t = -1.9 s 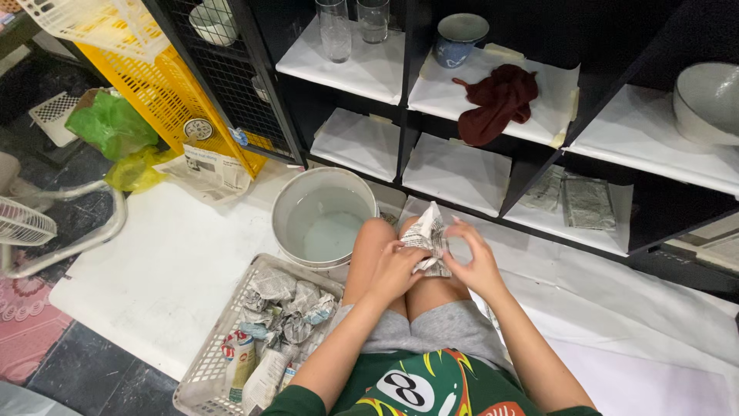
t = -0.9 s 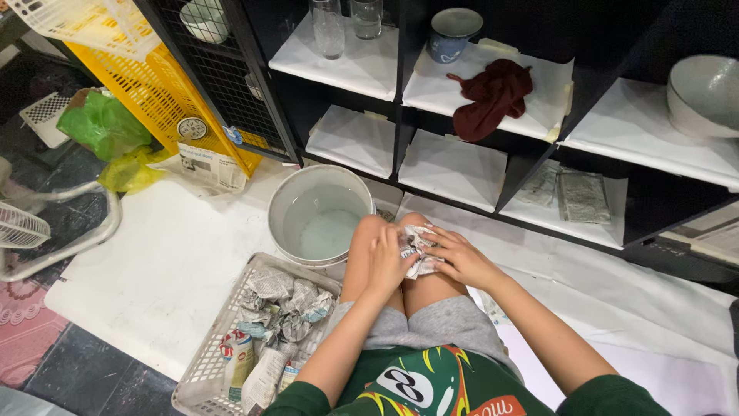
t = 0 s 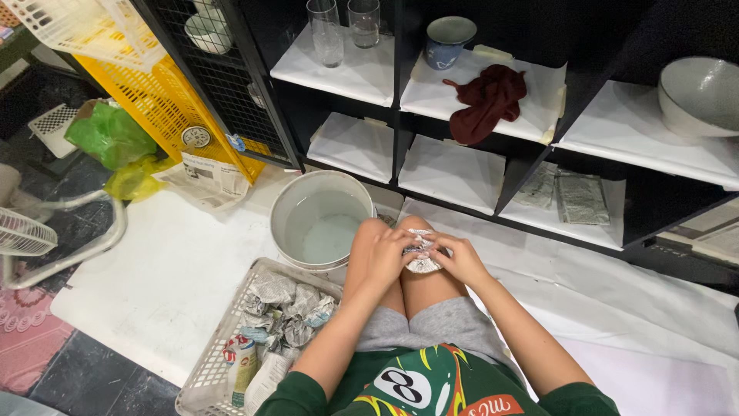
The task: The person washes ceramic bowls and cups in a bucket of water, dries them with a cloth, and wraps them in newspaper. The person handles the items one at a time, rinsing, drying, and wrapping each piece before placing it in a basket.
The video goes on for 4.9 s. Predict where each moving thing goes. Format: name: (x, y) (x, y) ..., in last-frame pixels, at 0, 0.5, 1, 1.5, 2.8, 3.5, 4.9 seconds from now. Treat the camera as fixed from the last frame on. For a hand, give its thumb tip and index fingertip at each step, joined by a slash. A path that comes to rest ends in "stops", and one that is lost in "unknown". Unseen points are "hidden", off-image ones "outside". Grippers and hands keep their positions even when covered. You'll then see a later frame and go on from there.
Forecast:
newspaper-wrapped bundle: (421, 252) (417, 252) (426, 247) (424, 246) (293, 286) (269, 297) (268, 291)
left hand: (418, 256)/(416, 246) (424, 280)/(417, 248) (418, 261)/(423, 246) (417, 262)/(420, 241) (276, 295)/(288, 282) (275, 303)/(259, 311) (280, 261)/(267, 249)
right hand: (429, 253)/(431, 249) (428, 249)/(428, 240) (443, 242)/(434, 230) (440, 262)/(432, 247) (294, 284)/(291, 270) (313, 264)/(313, 265) (360, 233)/(353, 232)

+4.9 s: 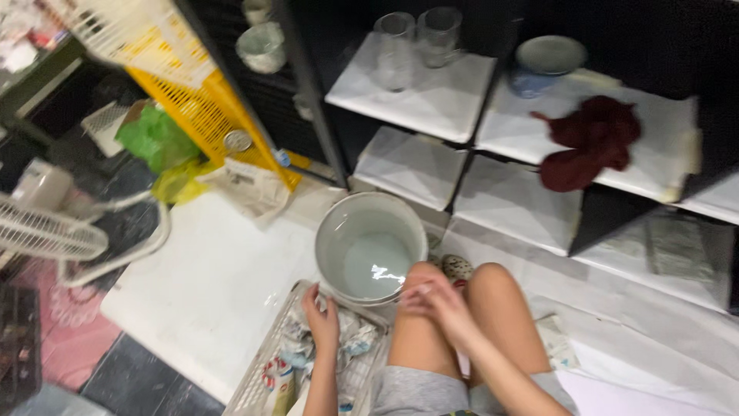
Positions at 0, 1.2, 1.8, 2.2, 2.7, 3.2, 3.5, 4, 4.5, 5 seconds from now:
large white bowl with blue pattern: hidden outside outside (602, 294) (529, 285) (466, 264) (390, 237) (371, 246) (371, 250) (373, 232)
left hand: (330, 297)/(317, 284) (661, 301)/(661, 300) (635, 279)/(645, 258) (530, 287)/(545, 282) (469, 281)/(485, 287) (437, 274)/(430, 260) (388, 252)/(377, 251) (366, 266)/(359, 256) (394, 275)/(384, 259) (355, 250)/(342, 245)
right hand: (425, 287)/(415, 282) outside outside (627, 327)/(600, 321) (554, 311)/(539, 296) (493, 283)/(499, 257) (420, 239)/(419, 209) (394, 237)/(389, 223) (393, 254)/(390, 246) (395, 237)/(398, 227)

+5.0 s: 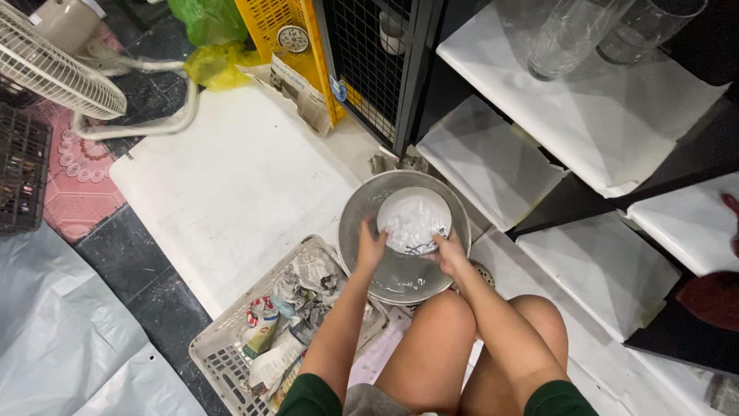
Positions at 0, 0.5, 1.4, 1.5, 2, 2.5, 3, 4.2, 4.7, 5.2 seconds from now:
large white bowl with blue pattern: (413, 221) (405, 215) (397, 248) (400, 239) (416, 212) (405, 225) (403, 242) (401, 222) (408, 241) (412, 254)
left hand: (384, 230)/(371, 216) (379, 223)/(382, 223) (381, 240)/(376, 234) (381, 243)/(378, 243) (369, 212)/(377, 229) (372, 213)/(383, 214) (382, 220)/(375, 226) (359, 214)/(372, 213) (377, 232)/(397, 235) (387, 227)/(397, 234)
right hand: (432, 233)/(439, 222) (441, 232)/(425, 207) (420, 249)/(419, 240) (423, 243)/(422, 234) (445, 221)/(450, 203) (444, 243)/(421, 224) (423, 271)/(423, 231) (435, 219)/(427, 213) (415, 232)/(423, 226) (412, 243)/(415, 236)

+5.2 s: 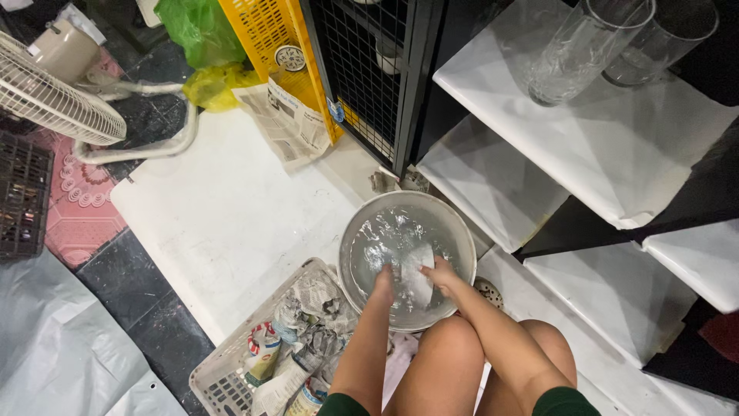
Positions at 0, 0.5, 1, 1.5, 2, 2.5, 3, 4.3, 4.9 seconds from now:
large white bowl with blue pattern: (415, 275) (415, 251) (399, 250) (389, 260) (373, 260) (365, 265) (395, 286) (495, 339) (492, 322)
maroon cloth: (722, 335) (722, 335) (722, 335) (722, 335) (722, 335) (722, 335) outside (549, 328) (515, 313)
left hand: (387, 249)/(397, 254) (377, 248)/(393, 242) (354, 240)/(368, 240) (357, 245)/(366, 253) (325, 262)/(339, 254) (320, 273)/(332, 262) (345, 293)/(360, 278) (448, 301)/(462, 310) (422, 307)/(442, 305)
right hand: (413, 263)/(416, 255) (443, 244)/(436, 237) (449, 259)/(440, 245) (436, 262)/(430, 251) (432, 290)/(430, 277) (426, 293)/(436, 261) outside outside/(519, 381) (591, 312)/(560, 281)

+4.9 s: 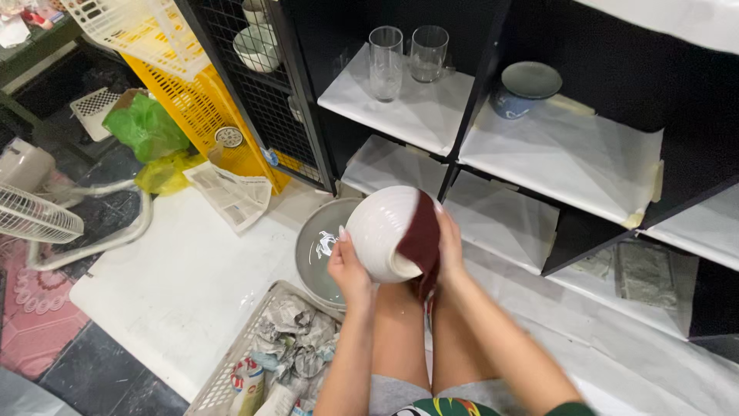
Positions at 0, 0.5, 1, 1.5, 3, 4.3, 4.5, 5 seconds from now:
large white bowl with blue pattern: (390, 233) (403, 226) (394, 227) (396, 229) (415, 253) (408, 252) (385, 244) (415, 264)
maroon cloth: (423, 243) (432, 223) (426, 234) (430, 242) (406, 271) (459, 231) (427, 284) (629, 137)
left hand: (344, 237)/(358, 235) (349, 218)/(366, 210) (339, 225)/(356, 221) (349, 238)/(385, 233) (378, 260)/(374, 229) (376, 283)/(397, 255) (361, 281)/(380, 250) (369, 290)/(388, 273)
right hand: (439, 204)/(423, 196) (453, 189)/(446, 200) (453, 196)/(436, 200) (442, 221)/(443, 224) (418, 285)/(408, 260) (456, 256)/(435, 247) (445, 281)/(439, 262) (595, 158)/(626, 132)

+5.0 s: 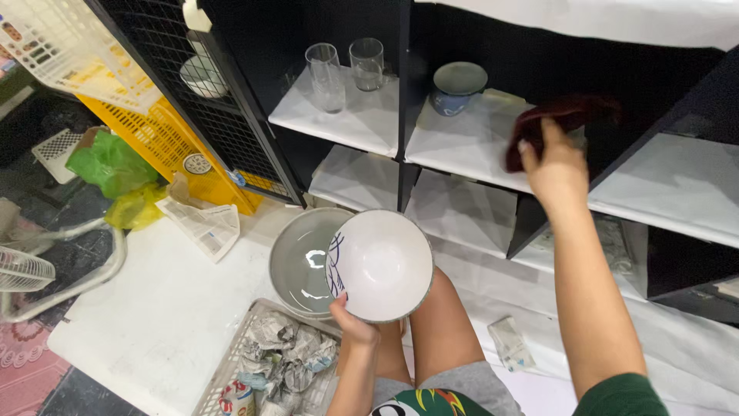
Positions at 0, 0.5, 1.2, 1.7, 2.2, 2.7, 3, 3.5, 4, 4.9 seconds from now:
large white bowl with blue pattern: (380, 266) (363, 260) (311, 237) (343, 271) (418, 312) (404, 319) (408, 322) (405, 319) (408, 321) (418, 325)
maroon cloth: (554, 125) (524, 156) stops
left hand: (339, 297)/(356, 278) (327, 292)/(341, 272) (294, 258)/(298, 253) (314, 271)/(313, 263) (384, 289)/(384, 274) (369, 302)/(360, 306) (365, 306)/(367, 304) (339, 290)/(350, 278) (369, 298)/(373, 285) (381, 284)/(379, 269)
right hand: (523, 147)/(547, 121) (436, 208)/(438, 223) (352, 246)/(321, 213) (381, 265)/(380, 234) (443, 313)/(448, 301) (429, 322)/(443, 302) (433, 323)/(445, 300) (436, 319)/(428, 296) (513, 276)/(514, 268) (583, 265)/(596, 263)

